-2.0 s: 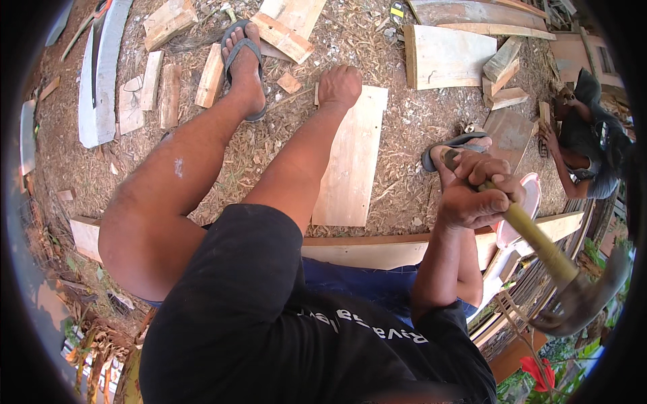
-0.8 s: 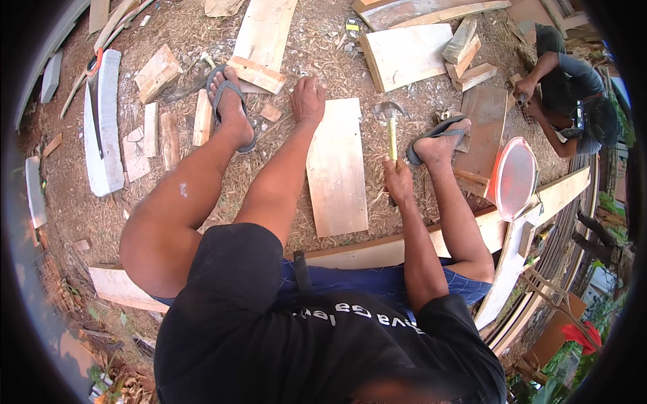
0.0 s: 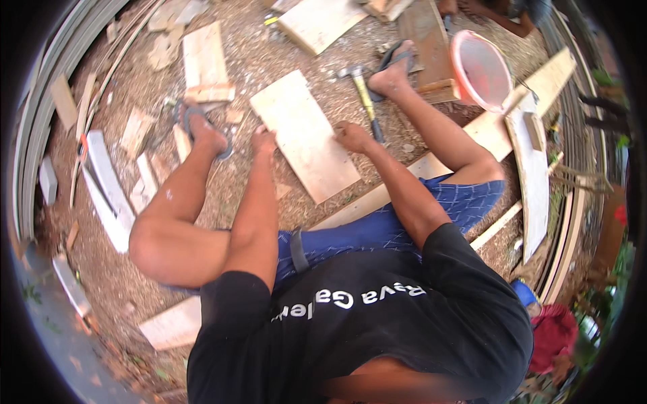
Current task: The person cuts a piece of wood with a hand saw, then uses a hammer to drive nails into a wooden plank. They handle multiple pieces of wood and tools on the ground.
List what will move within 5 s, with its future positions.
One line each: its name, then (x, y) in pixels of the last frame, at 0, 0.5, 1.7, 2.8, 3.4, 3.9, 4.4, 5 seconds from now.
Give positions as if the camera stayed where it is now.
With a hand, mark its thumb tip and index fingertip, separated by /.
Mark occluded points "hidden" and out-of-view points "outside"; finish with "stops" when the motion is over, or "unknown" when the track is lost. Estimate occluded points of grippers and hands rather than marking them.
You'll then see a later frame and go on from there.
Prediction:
small metal nail: hidden hidden hidden hidden hidden (320, 108) (348, 131) (259, 100)
left hand: (283, 129)/(277, 123) (247, 128)/(243, 123) (232, 125)/(231, 122) (326, 73)/(328, 70) (338, 92)/(341, 91) (321, 102)/(323, 98) (351, 135)/(345, 132) (263, 104)/(261, 101)
right hand: (342, 134)/(345, 124) (483, 76)/(483, 79) (458, 82)/(455, 84) (421, 50)/(417, 49) (350, 103)/(352, 92) (352, 107)/(347, 99) (350, 128)/(355, 126) (374, 133)/(383, 121)

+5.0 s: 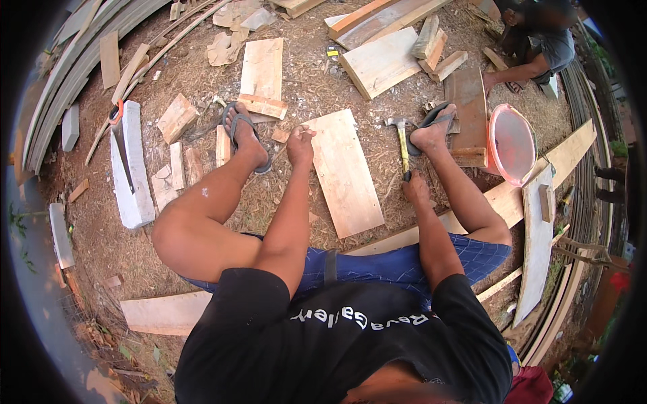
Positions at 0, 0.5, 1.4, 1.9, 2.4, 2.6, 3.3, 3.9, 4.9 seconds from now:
claw hammer with yellow and black handle: (403, 147) (393, 147) (391, 142) (392, 144) (415, 113) (439, 122) (362, 137) (354, 126) (360, 133)
small metal nail: (306, 128) hidden hidden hidden (303, 122) (304, 117) (318, 124) (320, 125) hidden
left hand: (310, 132)/(308, 129) (305, 132)/(306, 131) (307, 133)/(308, 130) (308, 133)/(308, 129) (307, 120)/(306, 126) (312, 118)/(311, 117) (319, 127)/(318, 123) (321, 126)/(319, 125) (328, 143)/(323, 145)
right hand: (402, 184)/(413, 174) (391, 172)/(394, 168) (389, 167)/(389, 165) (393, 160)/(393, 160) (405, 147)/(408, 141) (407, 143)/(409, 137) (353, 162)/(357, 156) (347, 150)/(352, 151) (357, 150)/(363, 152)

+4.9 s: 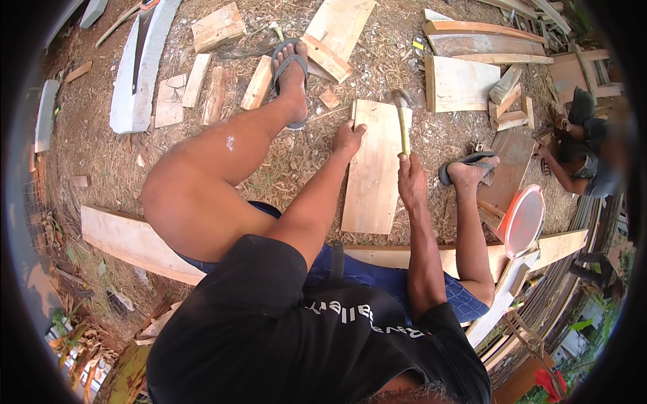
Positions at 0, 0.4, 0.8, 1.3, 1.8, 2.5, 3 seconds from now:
claw hammer with yellow and black handle: (403, 131) (394, 138) (455, 183) (437, 180) (486, 203) (388, 127) (399, 128)
right hand: (404, 154)/(405, 155) (406, 157)/(409, 160) (424, 171)/(421, 157) (416, 172)/(413, 156) (438, 175)/(445, 150) (393, 154)/(397, 157) (397, 154)/(400, 157)

